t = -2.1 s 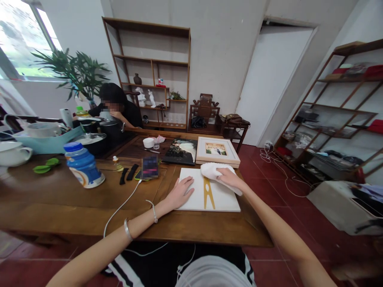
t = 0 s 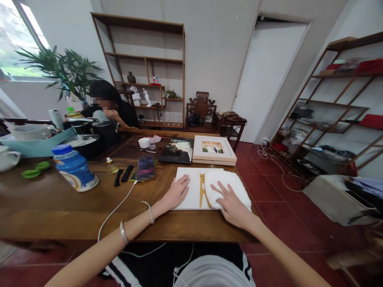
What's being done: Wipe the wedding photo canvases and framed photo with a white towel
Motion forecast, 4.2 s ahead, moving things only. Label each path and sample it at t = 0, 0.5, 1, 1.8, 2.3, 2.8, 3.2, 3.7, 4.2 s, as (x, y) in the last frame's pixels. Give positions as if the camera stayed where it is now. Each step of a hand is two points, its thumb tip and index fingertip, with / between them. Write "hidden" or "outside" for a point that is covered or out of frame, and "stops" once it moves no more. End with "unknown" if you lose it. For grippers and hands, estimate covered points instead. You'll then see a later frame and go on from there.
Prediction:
white towel: (227, 189) (221, 179) (233, 204) (209, 203) (209, 174) (209, 189) (209, 184) (213, 176) (207, 200)
right hand: (226, 209)/(217, 208) (214, 193)/(215, 192) (226, 224)/(222, 225) (201, 225)/(200, 220) (198, 186)/(197, 184) (202, 205)/(200, 203) (201, 201)/(197, 198) (214, 190)/(204, 187) (204, 219)/(195, 217)

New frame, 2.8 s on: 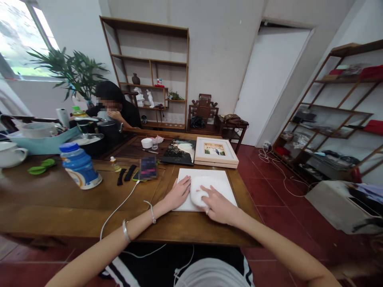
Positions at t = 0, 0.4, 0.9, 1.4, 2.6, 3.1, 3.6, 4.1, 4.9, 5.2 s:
white towel: (211, 191) (210, 185) (215, 178) (209, 202) (210, 176) (198, 171) (232, 192) (226, 177) (225, 180) (229, 190)
right hand: (204, 207)/(202, 205) (202, 203)/(199, 199) (216, 192)/(206, 189) (206, 221)/(196, 219) (206, 187)/(199, 185) (198, 179)/(192, 180) (237, 207)/(227, 206) (227, 189)/(219, 188) (226, 194)/(217, 193) (228, 208)/(220, 209)

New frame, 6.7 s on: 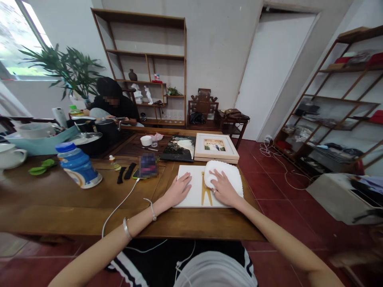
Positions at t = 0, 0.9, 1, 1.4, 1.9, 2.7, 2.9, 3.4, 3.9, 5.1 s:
white towel: (223, 177) (211, 182) (212, 190) (211, 181) (212, 193) (210, 178) (212, 190) (211, 172) (211, 189) (209, 174)
right hand: (216, 190)/(210, 187) (208, 199)/(202, 198) (209, 210)/(201, 208) (209, 196)/(203, 196) (202, 212)/(197, 208) (199, 193)/(197, 191) (204, 209)/(200, 207) (202, 185)/(201, 185) (206, 206)/(203, 205) (201, 187)/(200, 186)

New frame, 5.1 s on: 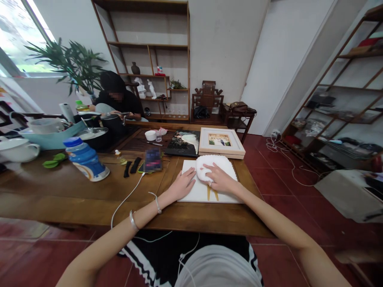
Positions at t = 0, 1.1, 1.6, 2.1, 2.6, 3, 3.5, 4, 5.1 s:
white towel: (214, 169) (214, 183) (210, 168) (206, 193) (198, 163) (218, 163) (235, 189) (230, 173) (233, 186)
left hand: (195, 180)/(198, 172) (192, 179)/(198, 172) (191, 173)/(195, 164) (187, 166)/(192, 163) (195, 181)/(200, 179) (196, 182)/(198, 175) (198, 184)/(198, 174) unknown
right hand: (206, 182)/(205, 181) (208, 197)/(205, 197) (205, 183)/(199, 178) (208, 214)/(200, 212) (196, 166)/(192, 167) (216, 169)/(213, 170) (237, 209)/(231, 210) (230, 188)/(221, 187) (243, 207)/(226, 204)

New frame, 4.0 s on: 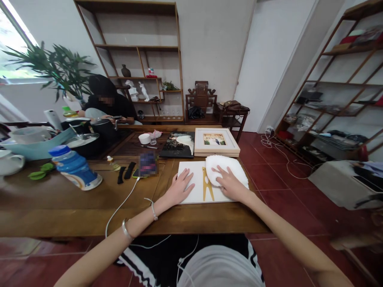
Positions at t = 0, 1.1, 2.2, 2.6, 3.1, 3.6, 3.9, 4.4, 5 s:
white towel: (226, 171) (229, 185) (223, 167) (232, 189) (226, 169) (229, 181) (222, 167) (215, 174) (213, 194)
right hand: (226, 187)/(217, 186) (239, 204)/(223, 203) (228, 182)/(216, 179) (239, 208)/(223, 207) (230, 186)/(218, 183) (235, 198)/(222, 196) (223, 181)/(212, 177) (220, 191)/(208, 190) (214, 212)/(201, 210)

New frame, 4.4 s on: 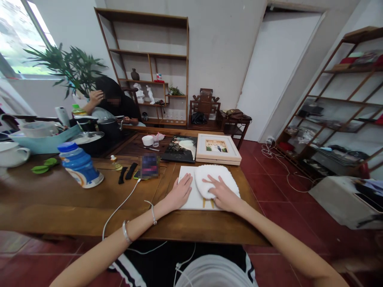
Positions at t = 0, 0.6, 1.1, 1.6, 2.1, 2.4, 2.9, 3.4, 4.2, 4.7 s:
white towel: (215, 181) (213, 201) (210, 182) (209, 179) (197, 199) (202, 178) (201, 204) (196, 168) (229, 192) (225, 175)
left hand: (191, 188)/(194, 179) (188, 188)/(194, 179) (188, 185)/(192, 176) (188, 186)/(192, 174) (185, 174)/(187, 168) (185, 174)/(188, 170) (184, 175)/(187, 170) (192, 189)/(196, 184) stops
right hand: (220, 199)/(208, 197) (213, 220)/(199, 217) (205, 199)/(196, 194) (208, 193)/(199, 190) (200, 218)/(189, 216) (203, 194)/(194, 193) (196, 218)/(191, 216) (193, 177)/(188, 177) (228, 207)/(218, 206) (227, 190)/(218, 187)

